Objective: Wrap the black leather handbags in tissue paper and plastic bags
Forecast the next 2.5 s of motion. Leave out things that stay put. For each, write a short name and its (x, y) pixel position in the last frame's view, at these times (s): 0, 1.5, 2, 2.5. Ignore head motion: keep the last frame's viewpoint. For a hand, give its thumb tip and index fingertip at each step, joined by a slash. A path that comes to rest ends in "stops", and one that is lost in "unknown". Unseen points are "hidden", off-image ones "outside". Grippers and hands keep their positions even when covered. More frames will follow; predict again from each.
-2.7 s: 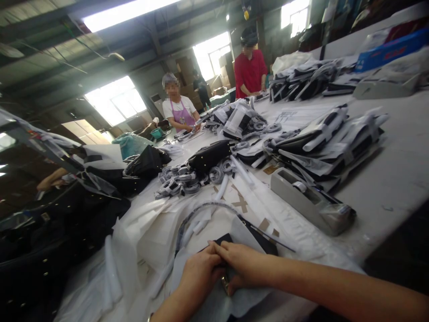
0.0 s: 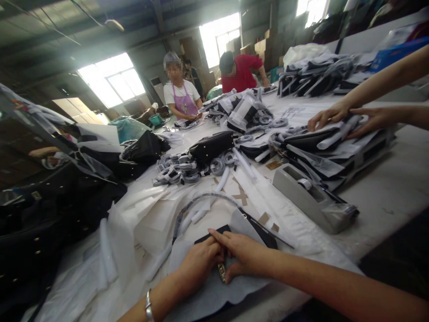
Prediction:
left hand: (219, 257)/(223, 260) (215, 263)/(217, 267) (195, 318)/outside outside
right hand: (227, 284)/(208, 230) (225, 286)/(211, 252) (225, 283)/(209, 245) (228, 269)/(211, 243)

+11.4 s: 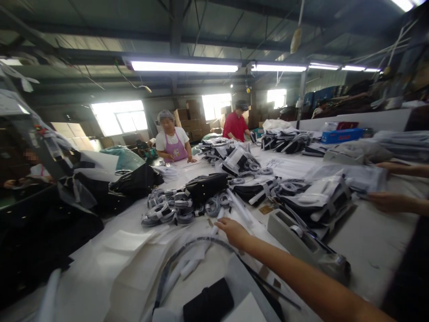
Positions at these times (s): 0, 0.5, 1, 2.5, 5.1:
white foam tube: (218, 222) (217, 217) outside hidden hidden
right hand: (221, 234)/(214, 227) (220, 212)/(219, 210) outside outside (250, 304)/(246, 285)

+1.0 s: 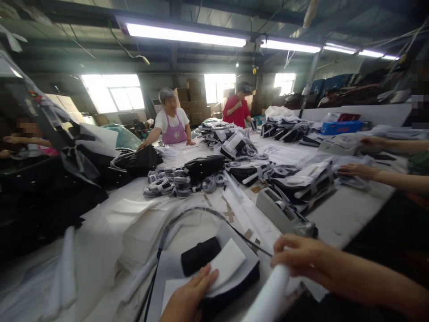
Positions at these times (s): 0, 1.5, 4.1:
right hand: (285, 262)/(274, 267) (246, 282)/(233, 276) (234, 254)/(232, 243)

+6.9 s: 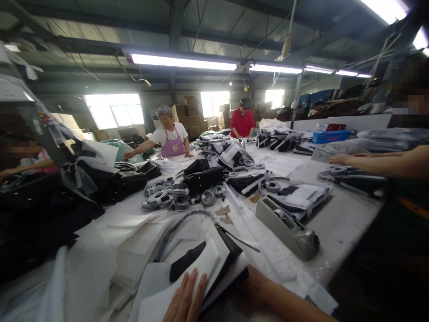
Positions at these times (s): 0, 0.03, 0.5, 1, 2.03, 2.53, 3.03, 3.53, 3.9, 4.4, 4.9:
black leather handbag with tissue cover: (196, 279) (196, 278) (195, 284) (199, 286) (199, 284) (199, 286) (199, 287) (199, 288) (198, 290) (198, 292) (200, 294)
white folded foam sheet: hidden hidden (192, 292) (197, 299) (200, 298) (200, 299) (199, 299) (199, 299) (196, 304) stops
long translucent plastic strip: hidden hidden hidden hidden (232, 266) (212, 229) (214, 231) (216, 247) (222, 268) (225, 273) (241, 308)

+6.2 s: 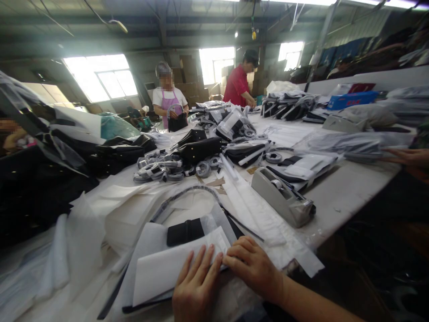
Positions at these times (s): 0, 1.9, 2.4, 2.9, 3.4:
left hand: (216, 272)/(221, 255) (213, 271)/(222, 253) (213, 272)/(221, 261) (206, 272)/(215, 262) (213, 271)/(222, 258)

